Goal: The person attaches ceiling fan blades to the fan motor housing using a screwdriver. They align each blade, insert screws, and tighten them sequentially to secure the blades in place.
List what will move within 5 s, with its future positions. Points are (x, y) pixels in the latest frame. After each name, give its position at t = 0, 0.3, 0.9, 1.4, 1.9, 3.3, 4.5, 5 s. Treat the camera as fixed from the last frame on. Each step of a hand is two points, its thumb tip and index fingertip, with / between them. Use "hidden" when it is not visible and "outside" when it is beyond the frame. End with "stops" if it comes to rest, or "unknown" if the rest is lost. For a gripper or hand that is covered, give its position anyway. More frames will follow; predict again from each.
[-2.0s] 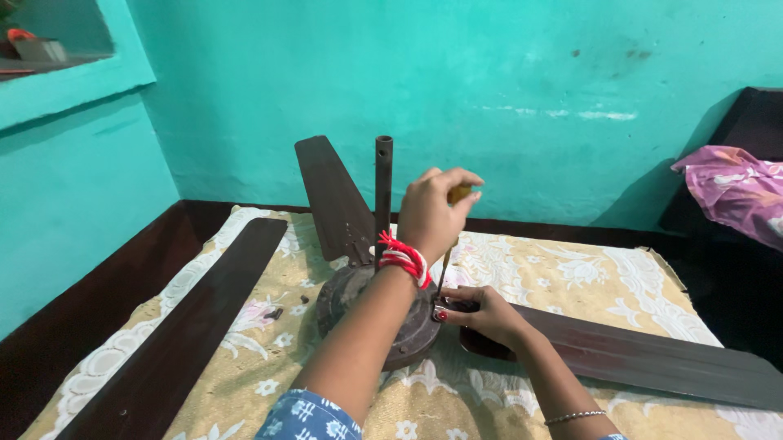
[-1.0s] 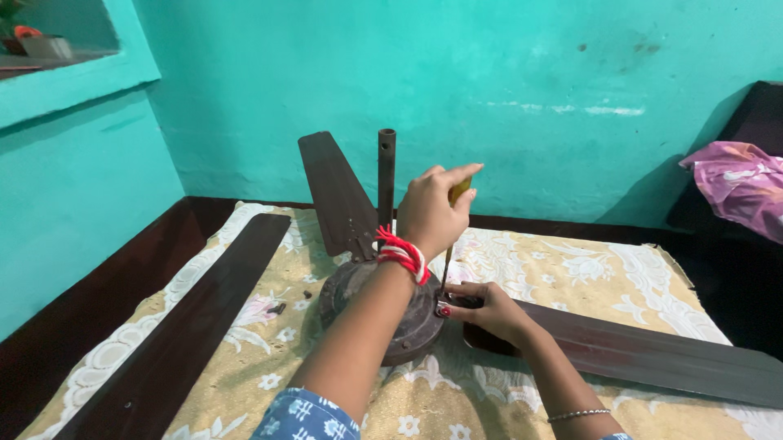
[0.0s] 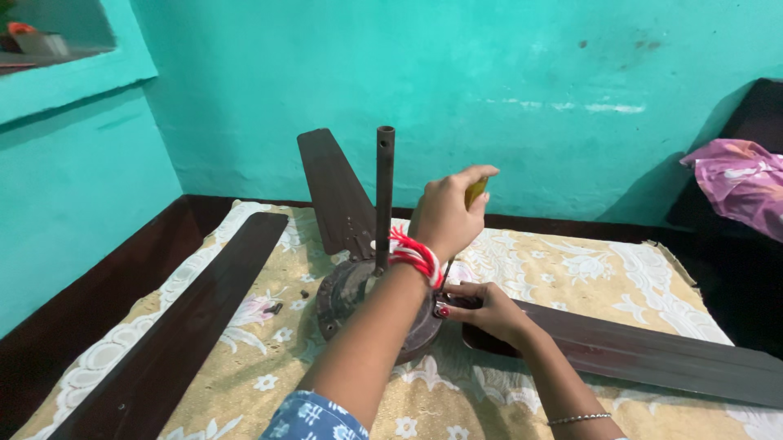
yellow-handled screwdriver: (462, 232) (466, 230) (465, 227) (457, 232) (453, 222) (471, 217) hidden hidden
glossy brown fan blade: (618, 352) (618, 352) (618, 352) (618, 352) (618, 352) (623, 351) (618, 359) (604, 371)
left hand: (490, 196)/(497, 167) (495, 191)/(496, 164) (487, 195)/(488, 173) (484, 198)/(495, 176) (480, 191)/(474, 152) (496, 162)/(479, 182) (475, 162)/(477, 189) (478, 167)/(484, 200)

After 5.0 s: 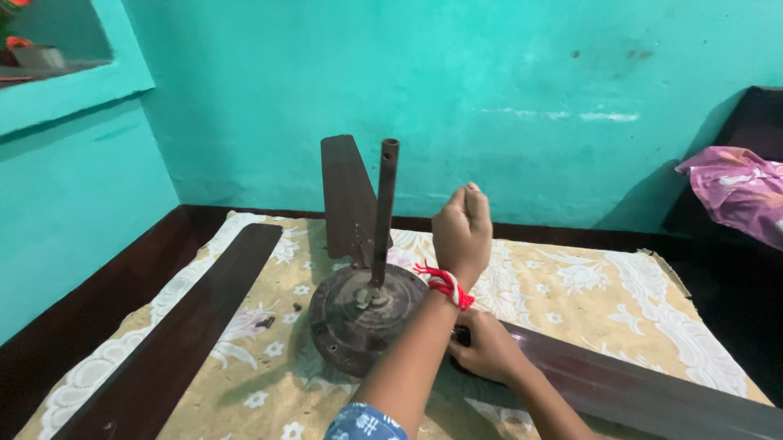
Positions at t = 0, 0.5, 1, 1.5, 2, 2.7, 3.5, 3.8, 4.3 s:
glossy brown fan blade: (608, 389) (623, 388) (615, 390) (612, 383) (620, 382) (617, 390) (602, 375) (604, 370) (613, 367)
left hand: (474, 183)/(481, 215) (473, 182)/(471, 214) (441, 184)/(447, 221) (527, 205)/(492, 241) (450, 180)/(464, 212) (478, 181)/(466, 216) (465, 181)/(474, 213) (479, 179)/(473, 212) (459, 179)/(463, 203)
right hand: (444, 343)/(440, 324) (443, 339)/(443, 310) (443, 345)/(443, 316) (443, 343)/(442, 314) (444, 379)/(445, 305) (450, 380)/(447, 311) (452, 373)/(446, 324) (456, 373)/(444, 307) (452, 371)/(443, 305)

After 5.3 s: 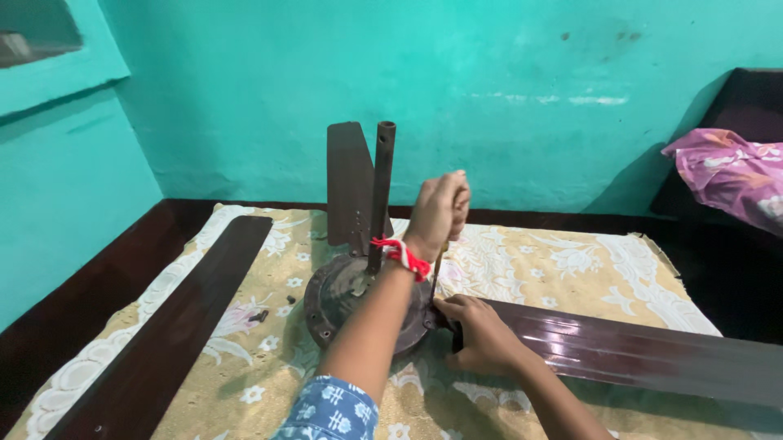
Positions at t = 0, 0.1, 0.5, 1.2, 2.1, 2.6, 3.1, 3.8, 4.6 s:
yellow-handled screwdriver: (443, 246) (437, 246) (400, 241) (441, 234) (438, 231) (357, 303) (357, 307) (409, 246) (422, 243)
glossy brown fan blade: (606, 350) (611, 353) (604, 345) (600, 358) (605, 349) (587, 336) (581, 357) (616, 366) (623, 371)
left hand: (458, 168)/(451, 204) (444, 167)/(442, 201) (407, 189)/(406, 197) (465, 187)/(453, 228) (467, 180)/(462, 210) (407, 302)/(399, 293) (402, 289)/(393, 289) (417, 186)/(425, 228) (430, 189)/(439, 219)
right hand: (452, 363)/(437, 298) (450, 365)/(437, 299) (455, 379)/(437, 297) (463, 373)/(444, 300) (449, 372)/(442, 309) (465, 374)/(440, 294) (464, 378)/(443, 299) (442, 375)/(444, 295) (449, 377)/(441, 297)

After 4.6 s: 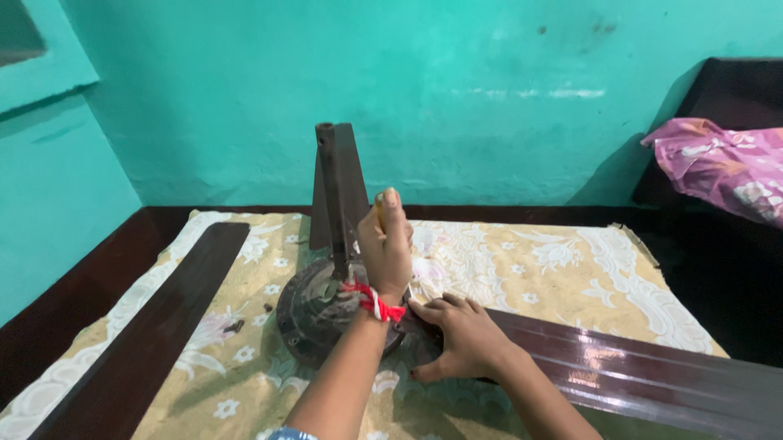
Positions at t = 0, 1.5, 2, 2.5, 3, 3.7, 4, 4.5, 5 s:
yellow-handled screwdriver: (387, 248) hidden (424, 239) (335, 279) (380, 383) (342, 424) stops
glossy brown fan blade: (593, 369) (575, 377) (581, 367) (589, 340) (584, 335) (577, 353) (562, 355) stops
left hand: (390, 193)/(403, 223) (442, 192)/(434, 230) (444, 189)/(446, 220) (283, 228)/(309, 244) (339, 336)/(334, 331) (369, 283)/(337, 261) (385, 311)/(365, 279) (389, 304)/(361, 290) (389, 301)/(360, 288)
right hand: (421, 382)/(414, 300) (427, 380)/(417, 315) (428, 371)/(415, 319) (429, 364)/(413, 296) (441, 356)/(420, 297) (426, 375)/(419, 294) (426, 380)/(421, 296) (435, 374)/(419, 298) (426, 384)/(426, 292)

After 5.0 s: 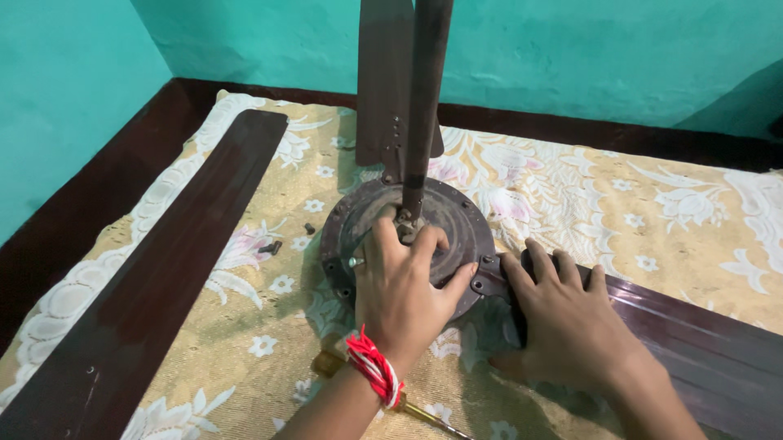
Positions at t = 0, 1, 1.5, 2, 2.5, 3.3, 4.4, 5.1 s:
glossy brown fan blade: (661, 342) (634, 299) (663, 257) stops
small dark screw: (310, 229) (310, 229) hidden hidden hidden hidden (537, 268) (483, 271)
left hand: (471, 267)/(435, 245) (476, 264)/(440, 244) (312, 219)/(262, 171) (243, 229)/(209, 194) (243, 231)/(231, 209) (269, 234)/(265, 204) (477, 237)/(503, 186) (470, 241)/(473, 209)
right hand: (500, 369)/(513, 252) (486, 318)/(492, 229) (408, 311)/(388, 214) (302, 255)/(293, 229) (312, 230)/(314, 230) (293, 231)/(294, 223) (543, 268)/(534, 250) (499, 274)/(486, 262)

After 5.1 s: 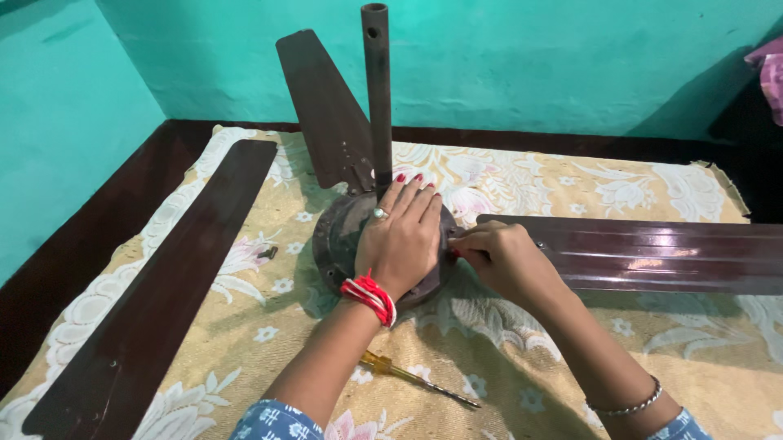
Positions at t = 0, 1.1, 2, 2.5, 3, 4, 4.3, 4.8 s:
yellow-handled screwdriver: (406, 375) (418, 346) (445, 181) (451, 186) (457, 183) (448, 183) (453, 177) (471, 169)
left hand: (435, 222)/(435, 197) (371, 352)/(351, 338) (462, 149)/(434, 140) (468, 161)/(448, 143) (473, 155)/(459, 118) (460, 154)/(448, 113) (468, 154)/(477, 106) (493, 140)/(496, 84)
right hand: (463, 251)/(452, 242) (466, 260)/(458, 246) (458, 261)/(462, 248) stops

